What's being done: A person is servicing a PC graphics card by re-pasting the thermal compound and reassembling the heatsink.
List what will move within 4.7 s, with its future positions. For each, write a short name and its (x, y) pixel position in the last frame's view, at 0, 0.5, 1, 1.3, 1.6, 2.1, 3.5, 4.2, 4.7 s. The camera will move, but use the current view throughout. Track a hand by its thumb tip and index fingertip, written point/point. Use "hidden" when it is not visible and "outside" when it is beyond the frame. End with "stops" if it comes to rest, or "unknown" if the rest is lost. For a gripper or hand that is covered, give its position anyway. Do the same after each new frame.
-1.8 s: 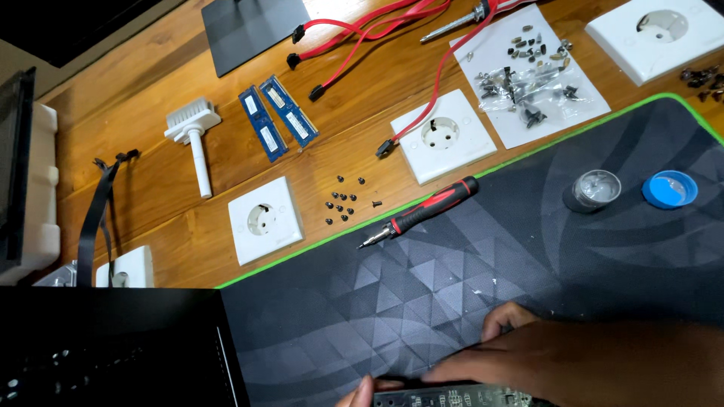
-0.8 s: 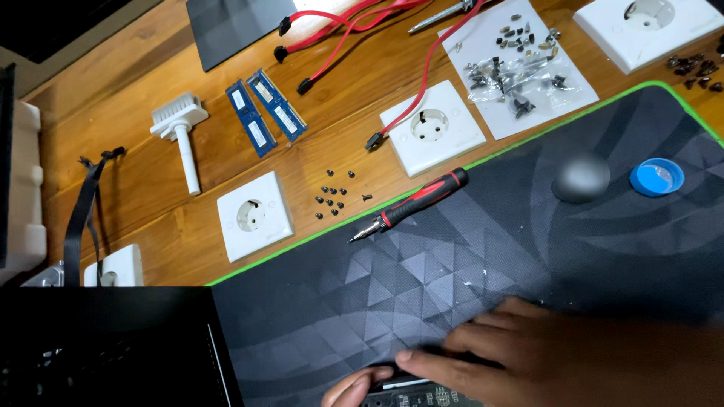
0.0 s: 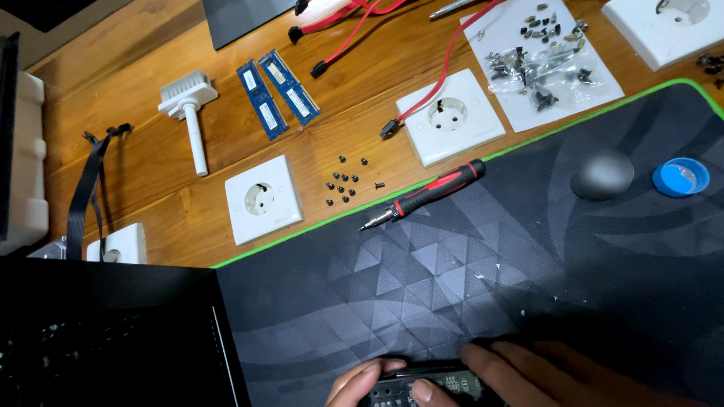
left hand: (408, 367)/(381, 366) (403, 363)/(374, 360) (404, 370)/(370, 356) (406, 370)/(380, 353) (399, 372)/(372, 356) (411, 363)/(376, 357) (506, 345)/(517, 347) (476, 366)/(509, 345) (458, 352)/(472, 325)
right hand: outside/(466, 358) outside/(455, 359) outside/(448, 365) outside/(437, 369) outside/(449, 364) outside/(446, 366) outside/(411, 377) outside/(442, 366) outside/(448, 367)

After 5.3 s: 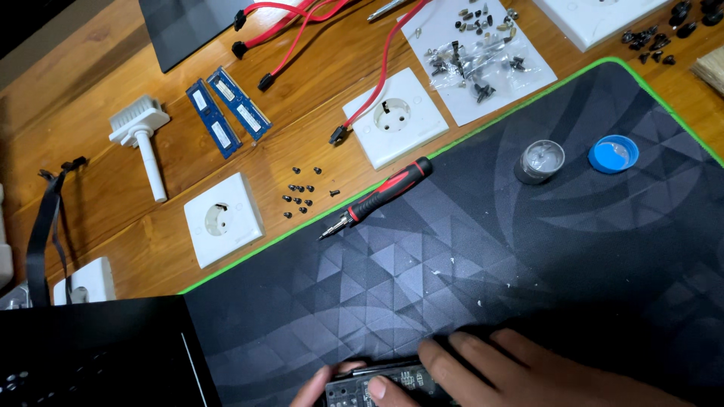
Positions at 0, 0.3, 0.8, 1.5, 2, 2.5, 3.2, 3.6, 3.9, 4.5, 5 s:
black graphics card: (391, 387) (391, 388) (392, 389) (395, 391) (397, 390) (438, 349) (428, 363) (426, 382) (444, 386) outside (460, 394)
left hand: (446, 318)/(463, 323) (419, 352)/(395, 320) (430, 342)/(419, 320) (416, 350)/(390, 330) (390, 329)/(347, 357) (347, 378)/(325, 334) (316, 372)/(332, 329) (339, 390)/(337, 332) (350, 395)/(343, 325) (332, 387)/(351, 331) (348, 347)/(361, 305)
right hand: outside/(419, 360) outside/(413, 370) outside/(413, 368) outside/(416, 368) outside/(384, 378) outside/(390, 280) (575, 373)/(388, 312) outside/(389, 341) outside/(407, 349) outside/(414, 361) outside/(447, 365)

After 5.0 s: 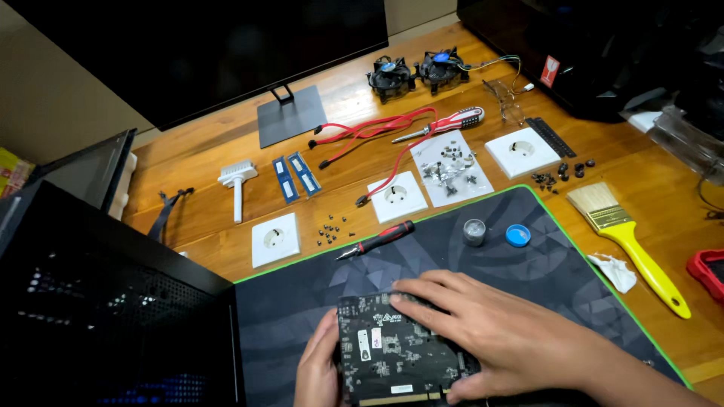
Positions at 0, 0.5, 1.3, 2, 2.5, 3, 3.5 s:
black graphics card: (405, 348) (398, 343) (392, 332) (398, 335) (394, 331) (396, 331) (401, 334)
left hand: (344, 317)/(356, 301) (326, 324)/(344, 312) (319, 324)/(341, 316) (334, 338)/(348, 325) (332, 332)/(352, 325) (328, 331)/(349, 317) (324, 318)/(336, 309)
right hand: (448, 406)/(395, 303) (420, 383)/(396, 262) (432, 301)/(430, 280) (387, 284)/(432, 285) (396, 278)/(426, 276) (425, 274)/(435, 269) (466, 319)/(459, 306)

